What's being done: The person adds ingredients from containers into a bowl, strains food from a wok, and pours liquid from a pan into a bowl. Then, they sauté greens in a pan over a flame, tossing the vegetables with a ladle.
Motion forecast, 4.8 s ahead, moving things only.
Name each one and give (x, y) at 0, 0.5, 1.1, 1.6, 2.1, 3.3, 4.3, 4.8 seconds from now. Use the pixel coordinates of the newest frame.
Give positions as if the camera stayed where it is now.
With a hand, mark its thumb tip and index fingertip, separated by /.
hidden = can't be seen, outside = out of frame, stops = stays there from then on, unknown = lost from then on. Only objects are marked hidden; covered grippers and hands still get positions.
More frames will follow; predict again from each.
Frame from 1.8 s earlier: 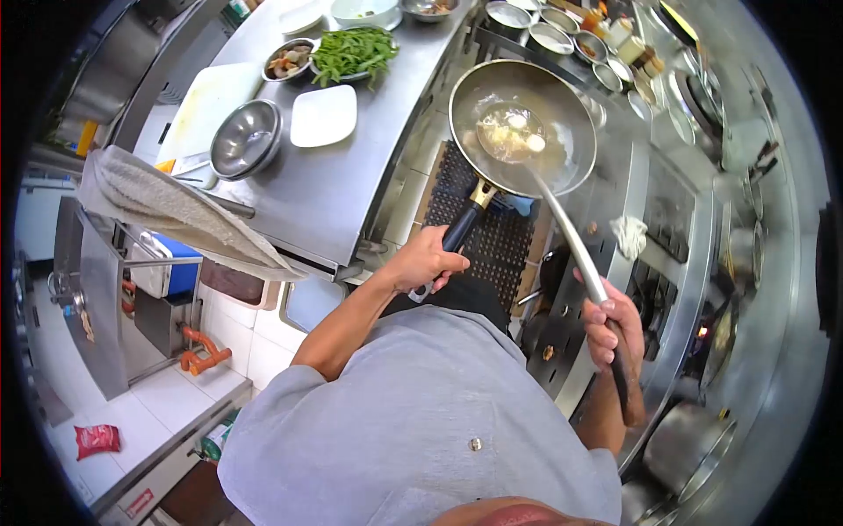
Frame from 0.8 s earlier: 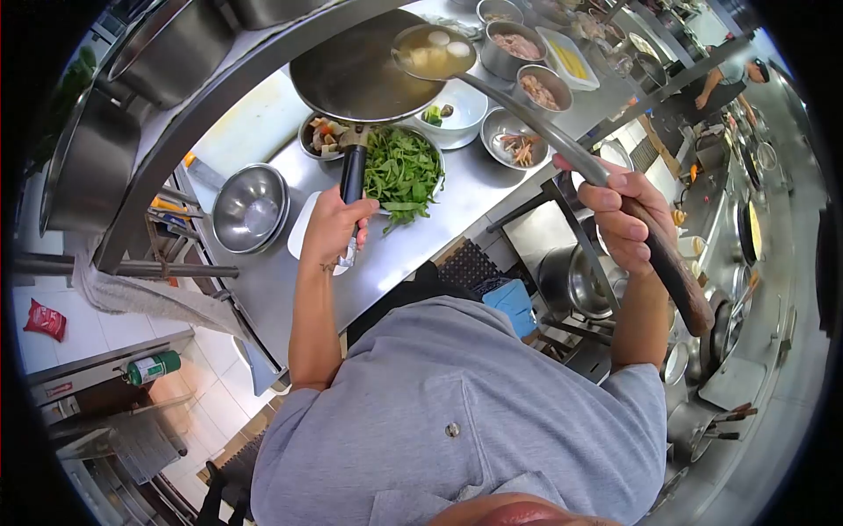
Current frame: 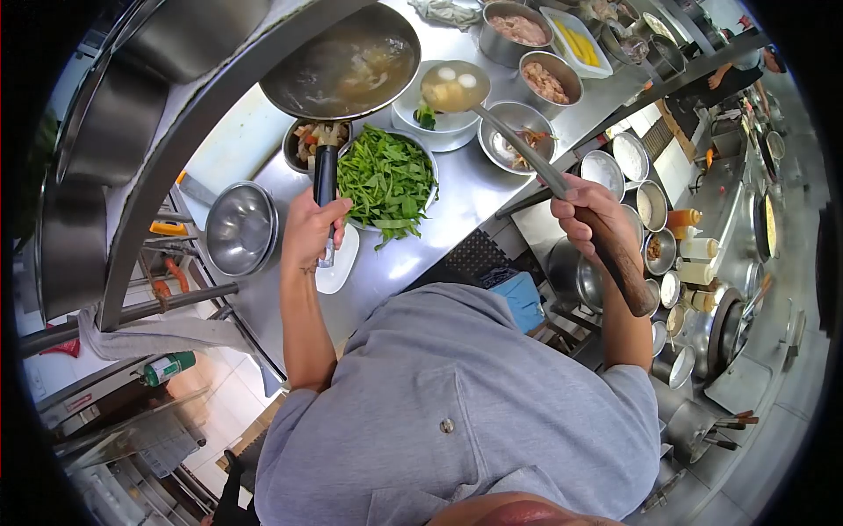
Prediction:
frying pan with black handle: (341, 62) (360, 57) (362, 57) (362, 55) (365, 48) (430, 53) (515, 499) outside
long steel ladle with wooden handle: (533, 158) (530, 162) (527, 158) (525, 159) (529, 163) (510, 183) outside outside
left hand: (348, 201)/(338, 205) (360, 197)/(349, 201) (352, 199)/(344, 199) (343, 197)/(335, 199) (336, 194)/(330, 194) (322, 194)/(313, 172) (446, 469)/(449, 466) outside/(415, 524)
right hand: (574, 191)/(546, 176) (556, 183)/(536, 173) (552, 183)/(539, 177) (547, 193)/(528, 179) (545, 199)/(531, 188) (513, 260)/(529, 217) (423, 522)/(429, 522) outside

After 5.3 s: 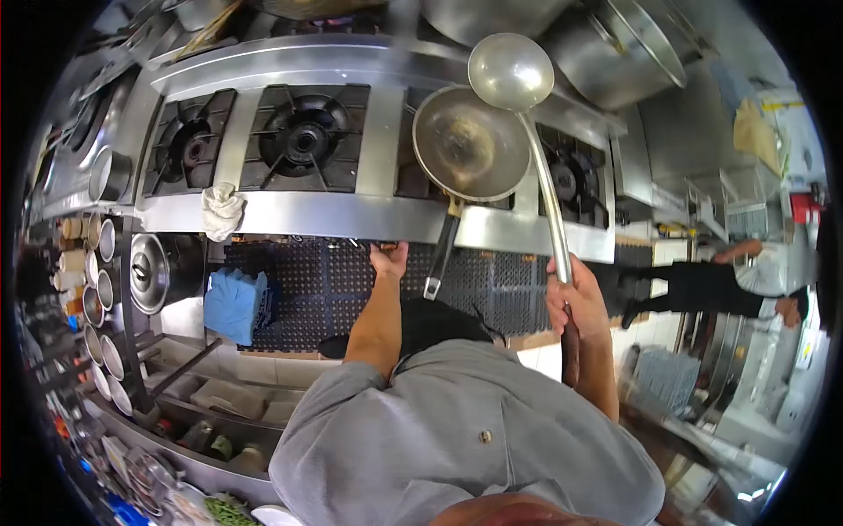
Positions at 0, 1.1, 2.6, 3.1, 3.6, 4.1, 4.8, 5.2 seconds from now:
long steel ladle with wooden handle: (548, 197) (338, 7) (462, 74) (492, 242) (523, 244) (564, 244) (567, 238) (563, 235)
small steel bowl for shredded vegetables: (160, 469) (160, 469) (160, 469) (153, 465) (217, 290) (507, 152) (511, 133) (497, 135)
left hand: (372, 244)/(388, 241) (332, 404)/(347, 403) (174, 461)/(177, 454) (159, 430)/(161, 423) (208, 323)/(206, 313) (456, 142)/(457, 133) (462, 134)/(465, 128) (443, 131)/(444, 121)
right hand: (553, 286)/(552, 269) (337, 15)/(342, 19) (512, 96)/(476, 92) (491, 259)/(489, 266) (522, 286)/(532, 262) (564, 301)/(578, 270) (579, 292)/(584, 265) (580, 294)/(583, 267)

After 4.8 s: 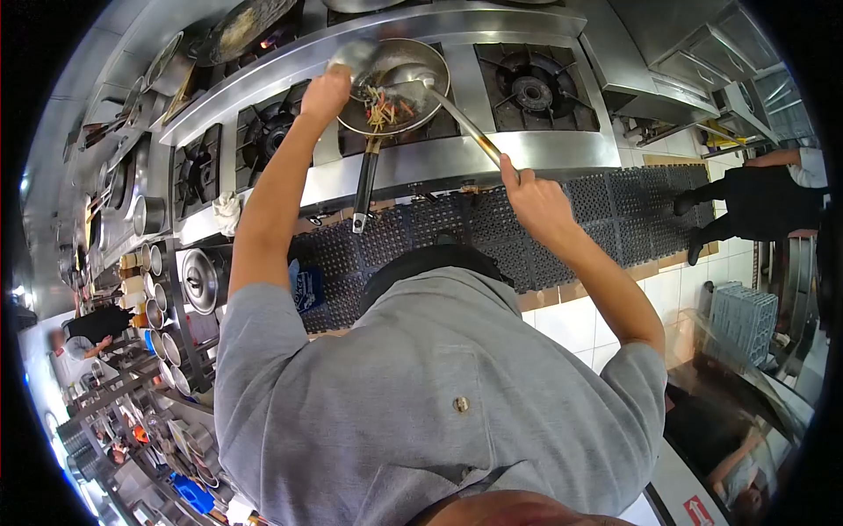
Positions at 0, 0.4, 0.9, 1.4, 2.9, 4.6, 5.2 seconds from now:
long steel ladle with wooden handle: (474, 131) (467, 130) (449, 142) (374, 142) hidden (169, 306) (391, 157)
small steel bowl for shredded vegetables: (353, 63) (335, 72) (208, 340) (330, 508) stops
steel bowl for leafy greens: (261, 468) (261, 468) (261, 468) (261, 468) (261, 468) (278, 469) (230, 424)
pile of leafy greens: (260, 470) (260, 470) (260, 470) (260, 470) (260, 470) (276, 470) (228, 428)
left hand: (349, 84)/(350, 78) (326, 90)/(326, 82) (231, 339)/(236, 337) (309, 492)/(311, 484) (205, 373)/(203, 378) (284, 452)/(285, 456) (247, 427)/(246, 423)
right hand: (522, 191)/(510, 156) (524, 193)/(511, 159) (489, 191)/(480, 154) (413, 193)/(409, 157) (154, 255)/(155, 252) (181, 323)/(187, 315) (403, 195)/(409, 186)

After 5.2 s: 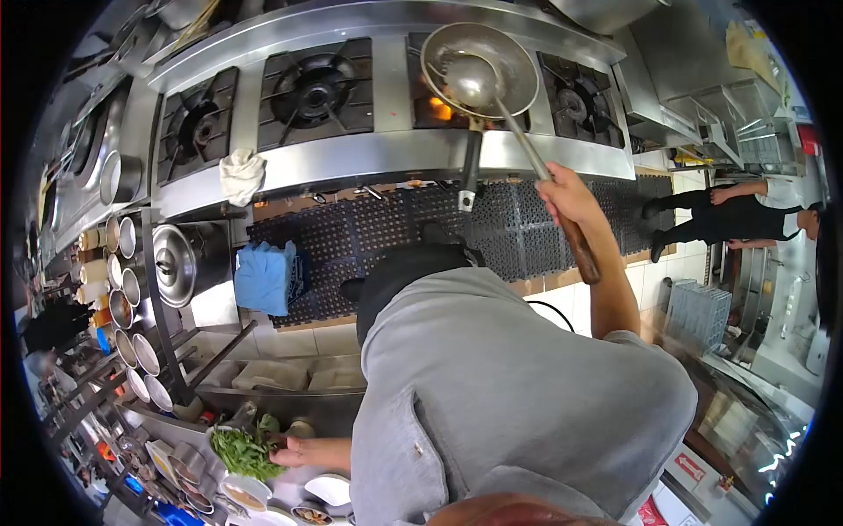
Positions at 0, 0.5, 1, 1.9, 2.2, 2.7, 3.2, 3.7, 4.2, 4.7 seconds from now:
long steel ladle with wooden handle: (524, 145) (543, 136) (546, 149) (549, 149) (549, 148) (531, 118) (544, 142) (532, 138) (554, 144) (532, 138)
steel bowl for leafy greens: (244, 447) (228, 319) (243, 272) (304, 271) (331, 277) (354, 281) (337, 275) (330, 255) (322, 250) (360, 195)
pile of leafy greens: (244, 452) (229, 324) (245, 280) (315, 280) (348, 287) (377, 292) (357, 287) (351, 268) (345, 261) (405, 210)
left hand: (270, 447)/(265, 442) (254, 347)/(251, 338) (259, 313)/(261, 304) (326, 319)/(324, 309) (358, 325)/(356, 315) (379, 330)/(378, 323) (357, 328)/(362, 325) (343, 310)/(348, 307) (336, 304)/(334, 295) (357, 255)/(362, 252)
right hand: (537, 182)/(535, 175) (550, 171)/(546, 164) (553, 186)/(552, 182) (554, 177)/(552, 177) (554, 170)/(552, 167) (541, 149)/(542, 140) (554, 163)/(553, 145) (548, 176)/(548, 157) (561, 180)/(562, 164) (544, 163)/(544, 140)

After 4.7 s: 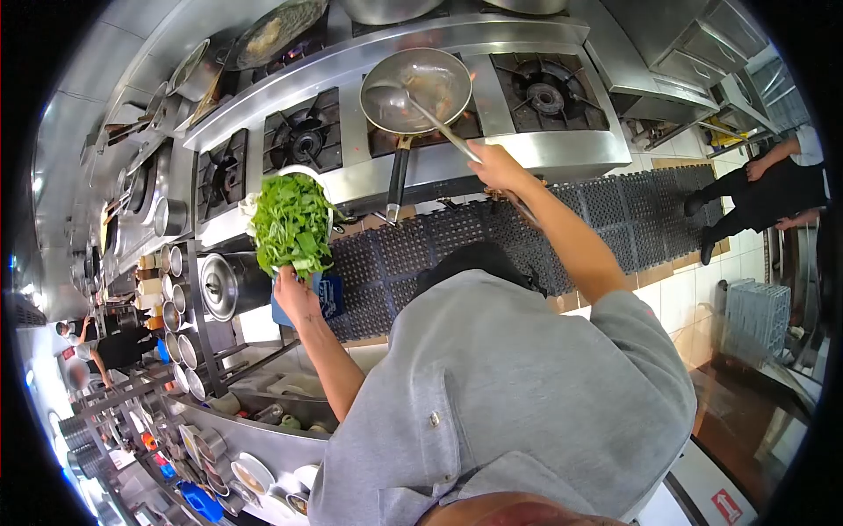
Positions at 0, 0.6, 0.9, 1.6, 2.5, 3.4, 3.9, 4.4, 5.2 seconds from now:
long steel ladle with wooden handle: (456, 139) (481, 126) (480, 121) (491, 125) (489, 123) (493, 29) outside outside outside
steel bowl for leafy greens: (294, 218) (336, 125) (352, 92) (381, 41) (366, 49) (275, 240) (378, 337) (368, 335) (359, 322)
pile of leafy greens: (292, 224) (334, 122) (359, 83) (433, 93) (420, 100) stops
left hand: (289, 262)/(293, 260) (308, 161)/(310, 165) (331, 104)/(326, 113) (358, 51)/(356, 45) (346, 72)/(345, 66) (286, 272)/(280, 270) (369, 350)/(367, 352) (378, 356)/(377, 359) (374, 349)/(373, 344)
right hand: (474, 161)/(472, 138) (497, 163)/(499, 145) (496, 164)/(499, 143) (507, 163)/(504, 147) (522, 170)/(518, 137) (519, 75)/(511, 54) outside outside outside

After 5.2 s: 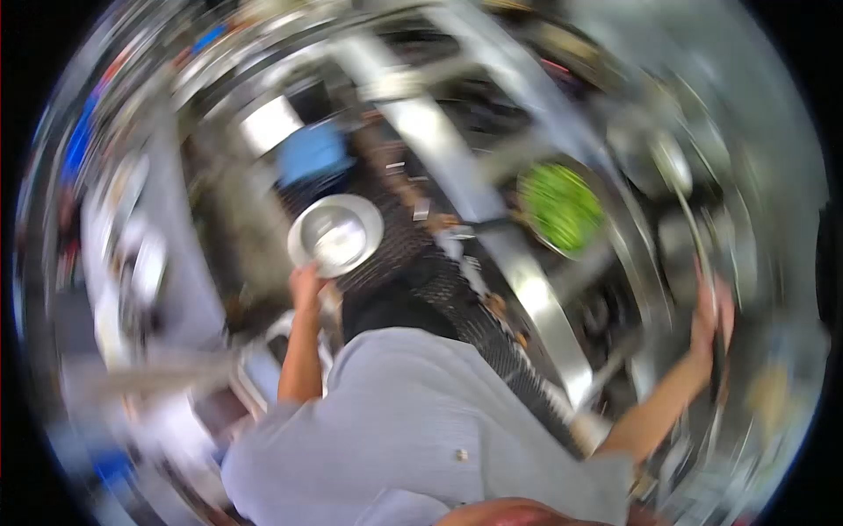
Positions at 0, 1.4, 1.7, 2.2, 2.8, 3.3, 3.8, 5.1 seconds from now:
frying pan with black handle: (561, 208) (561, 208) (567, 205) (553, 214) (565, 209) (554, 218) (552, 218) (587, 193)
long steel ladle with wooden handle: (702, 256) (561, 287) (560, 292) (570, 307) (560, 287) (553, 284) (569, 293) (616, 292)
pile of leafy greens: (561, 208) (561, 208) (561, 208) (553, 216) (559, 213) (551, 219) (546, 219) (581, 191)
left hand: (317, 263)/(320, 259) (371, 177)/(372, 185) (499, 212)/(492, 220) (508, 282)/(503, 284) (513, 271)/(509, 269) (505, 275)/(493, 277) (494, 289)/(495, 284) (536, 267)/(531, 264)
right hand: (707, 287)/(701, 264) (526, 313)/(534, 311) (531, 320)/(543, 318) (546, 342)/(562, 333) (518, 315)/(531, 313) (522, 324)/(533, 322) (549, 335)/(565, 328) (617, 328)/(618, 317)

